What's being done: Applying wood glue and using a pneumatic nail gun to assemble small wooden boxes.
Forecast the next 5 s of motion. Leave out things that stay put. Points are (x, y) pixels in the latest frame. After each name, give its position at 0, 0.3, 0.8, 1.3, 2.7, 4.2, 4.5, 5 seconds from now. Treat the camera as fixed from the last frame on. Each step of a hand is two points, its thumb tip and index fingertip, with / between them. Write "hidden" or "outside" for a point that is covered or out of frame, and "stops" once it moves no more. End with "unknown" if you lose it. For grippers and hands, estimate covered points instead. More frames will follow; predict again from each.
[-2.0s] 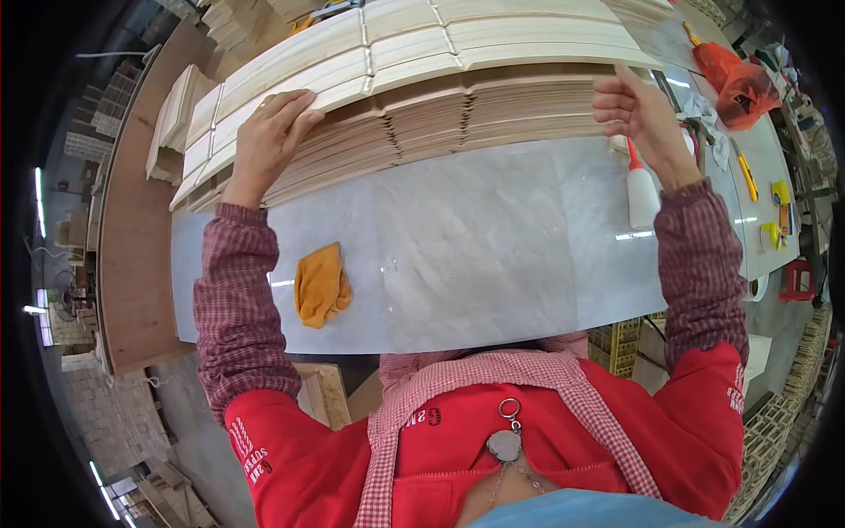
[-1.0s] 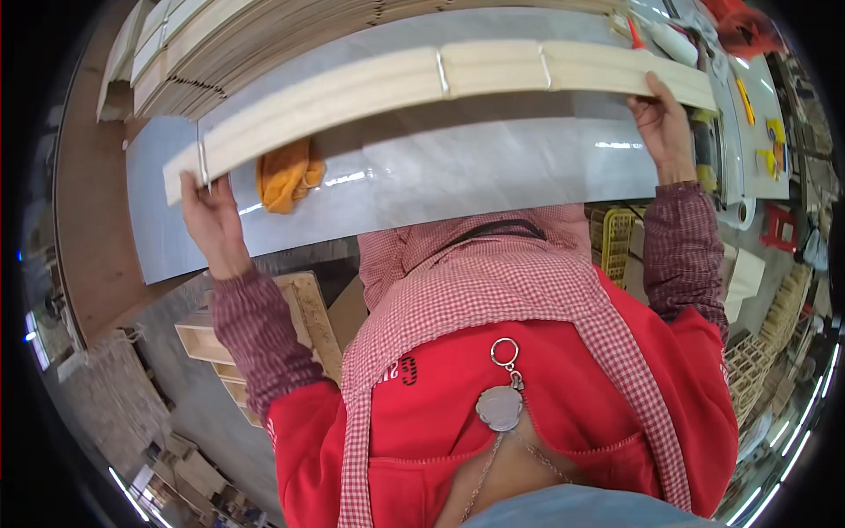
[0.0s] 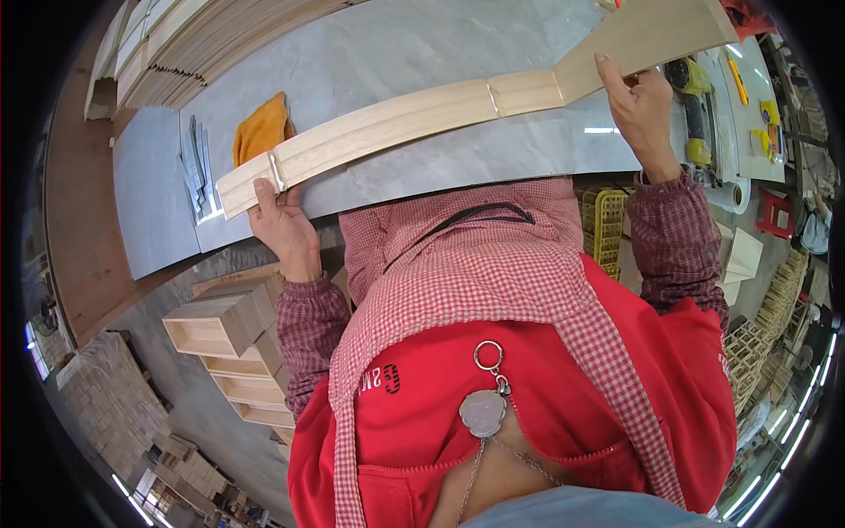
grooved wooden strip folding into a box frame: (456, 104) (448, 106) (403, 106) (417, 100) (418, 113) (437, 115) (432, 107) (416, 105)
yellow pneumatic nail gun: (695, 108) (695, 108) (695, 108) (695, 108) (695, 108) (711, 94) (757, 110) (376, 62)
left hand: (255, 183)/(260, 172) (255, 182)/(258, 175) (278, 167)/(285, 161) (347, 155)/(322, 140) (365, 169)/(329, 102) (363, 172)/(328, 114) (372, 159)/(335, 103) (379, 157)/(342, 97)
right hand: (601, 59)/(608, 67) (582, 58)/(591, 53) (508, 83)/(456, 19) (475, 109)/(401, 56) unknown

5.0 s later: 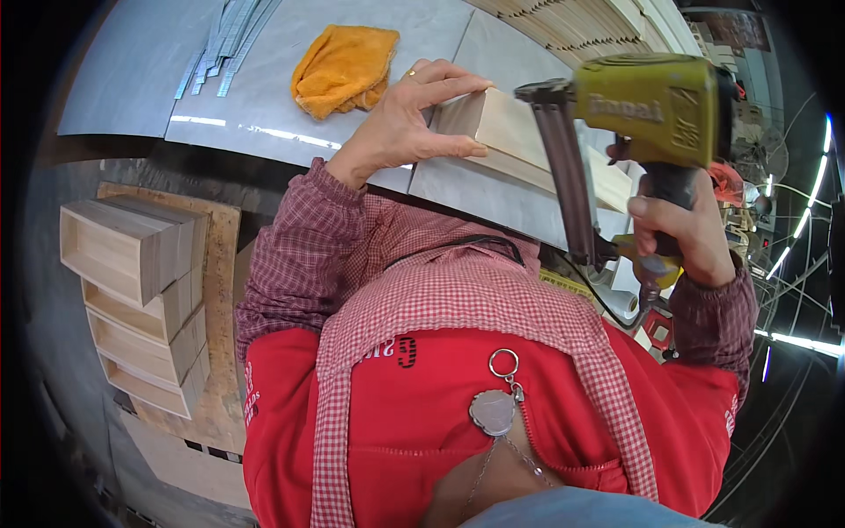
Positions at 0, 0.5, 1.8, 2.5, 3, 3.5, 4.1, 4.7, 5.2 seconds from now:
grooved wooden strip folding into a box frame: (528, 139) hidden (508, 121) (513, 134) (530, 134) (542, 140) (519, 155) (516, 133) (566, 112)
yellow pneumatic nail gun: (647, 145) (626, 132) (618, 168) (628, 175) (667, 189) (669, 241) (644, 210) (656, 210) (656, 210)
right hand: (635, 208)/(633, 186) (619, 200)/(612, 168) (610, 251)/(605, 225) (613, 235)/(606, 209) (652, 225)/(655, 220) (661, 246)/(660, 253) (629, 226)/(644, 228) (631, 201)/(633, 196) (645, 178)/(633, 173)

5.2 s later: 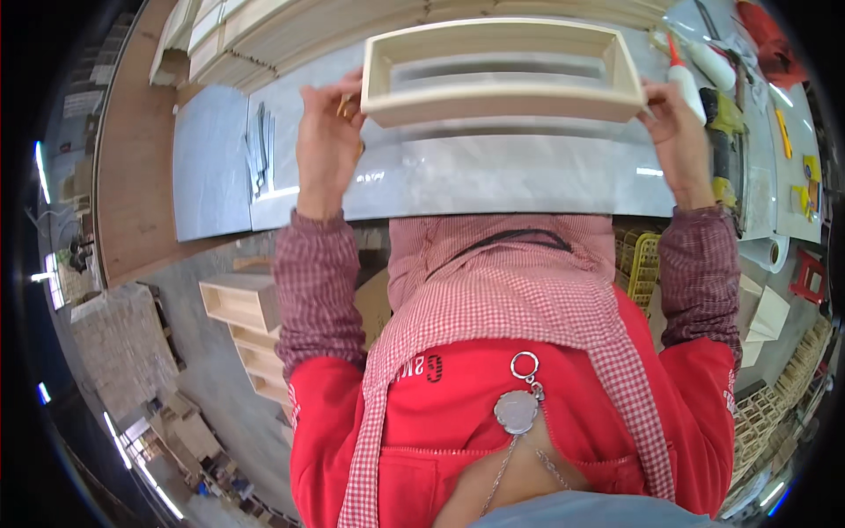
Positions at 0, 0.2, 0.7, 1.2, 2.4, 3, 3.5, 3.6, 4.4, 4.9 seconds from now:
grooved wooden strip folding into a box frame: (502, 73) (503, 74) (510, 96) (503, 117) stops
white glue bottle with red nozzle: (683, 86) (683, 86) (683, 86) (683, 86) (590, 85) (536, 91) (527, 72) (524, 66) (556, 43) (643, 77)
left hand: (309, 86)/(357, 85) (322, 100)/(362, 95) (350, 117)/(371, 112) (358, 132)/(369, 128) (341, 151)/(335, 153) (342, 159)/(335, 155) (343, 159)/(337, 158) (344, 159)/(338, 160) (343, 162)/(337, 160) (337, 165)/(332, 159)
right hand: (668, 86)/(649, 89) (649, 102)/(643, 100) (633, 123)/(631, 111) (707, 103)/(716, 99) (609, 63)/(601, 59) (539, 71)/(533, 54) (529, 59)/(526, 33) (525, 48)/(525, 23) (558, 24)/(565, 5) (660, 65)/(663, 48)

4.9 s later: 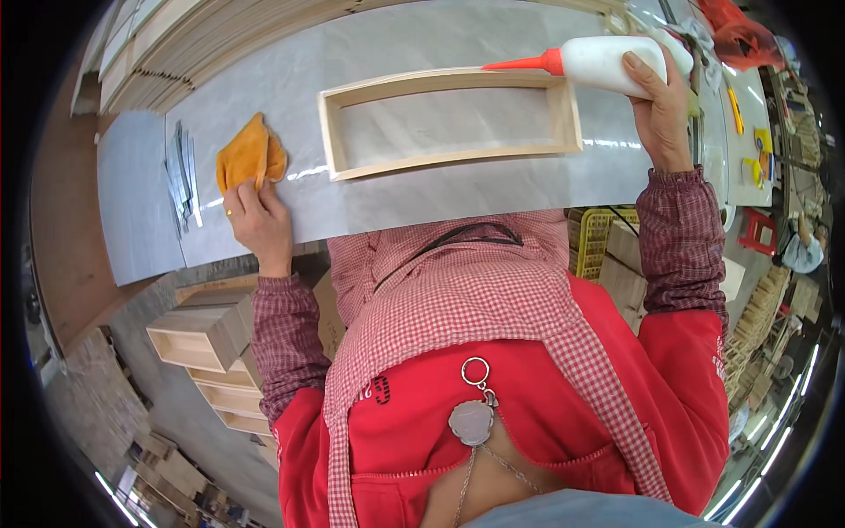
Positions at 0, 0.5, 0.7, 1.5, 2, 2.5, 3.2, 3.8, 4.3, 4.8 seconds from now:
white glue bottle with red nozzle: (605, 65) (645, 99) (645, 101) (627, 131) (428, 88) (506, 92) (636, 141) (664, 93) (639, 86) (639, 86)
thin rectangular wooden panel: hidden hidden hidden hidden hidden hidden hidden hidden (730, 246) (716, 257)
left hand: (264, 184)/(257, 180) (259, 184)/(253, 182) (258, 184)/(251, 182) (263, 177)/(254, 177) (270, 169)/(265, 169) (268, 168)/(264, 168) (260, 173)/(253, 174) (257, 180)/(253, 179) (244, 170)/(238, 171) (235, 168)/(226, 169)
right hand: (631, 57)/(632, 37) (660, 92)/(662, 79) (658, 96)/(660, 84) (648, 137)/(646, 117) (478, 72)/(483, 41) (550, 86)/(546, 55) (653, 144)/(655, 125) (658, 97)/(668, 108) (623, 75)/(655, 81) (701, 226)/(708, 251)

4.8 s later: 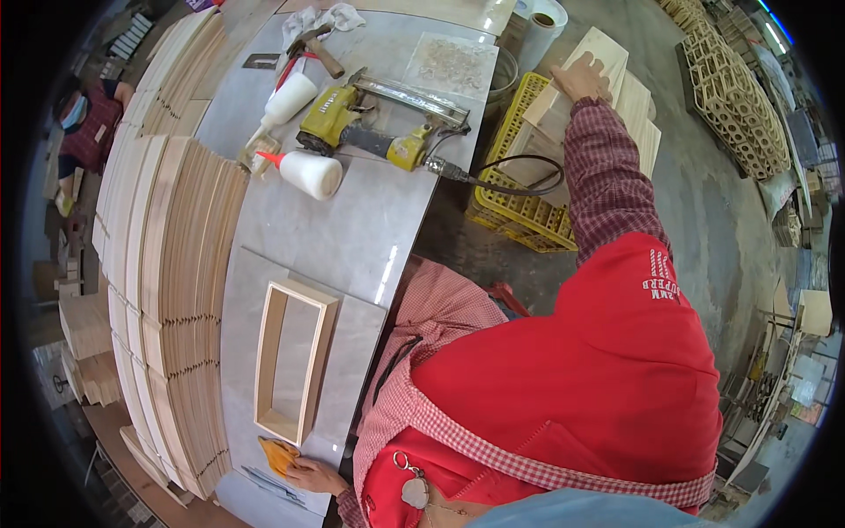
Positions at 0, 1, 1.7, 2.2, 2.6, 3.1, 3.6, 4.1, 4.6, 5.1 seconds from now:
grooved wooden strip folding into a box frame: (294, 359) (294, 359) (294, 359) (330, 315) (339, 358) (292, 469) stops
thin rectangular wooden panel: (594, 63) (298, 443) (323, 416) (275, 375) (285, 357) (292, 348) (293, 346) (291, 344) (290, 349) (287, 367)
left hand: (293, 459)/(290, 463) (370, 418)/(303, 384) (403, 408)/(331, 355) (322, 372)/(275, 324) (338, 357)/(293, 309) (340, 359)/(293, 312) (351, 359)/(298, 311) (354, 344)/(293, 299) (346, 347)/(285, 305) (343, 338)/(285, 305)
right hand: (552, 65)/(587, 65) (344, 289)/(335, 329) (324, 316)/(312, 316) (359, 295)/(344, 292) (362, 297)/(346, 293) (365, 297)/(346, 295) (332, 299)/(305, 282) (331, 301)/(300, 284) (370, 312)/(341, 304) (367, 306)/(340, 306)

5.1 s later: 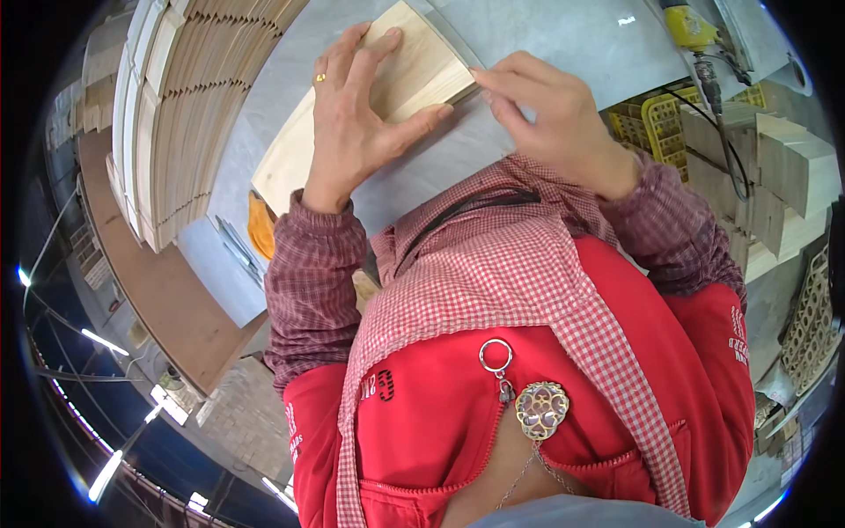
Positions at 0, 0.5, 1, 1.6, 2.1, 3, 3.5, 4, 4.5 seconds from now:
yellow pneumatic nail gun: (687, 24) outside outside outside outside outside outside (616, 59) (610, 65)
thin rectangular wooden panel: (363, 106) (355, 116) (356, 120) (360, 121) (362, 123) (361, 123) (364, 122) (359, 118) (353, 114)
left hand: (443, 115)/(403, 38) (443, 101)/(402, 33) (456, 92)/(411, 27) (463, 92)/(419, 23) stops
right hand: (502, 101)/(475, 79) outside (693, 18)/(701, 3) outside outside (575, 20)/outside (603, 57)/(581, 9) (611, 140)/(631, 152) (600, 131)/(613, 136)

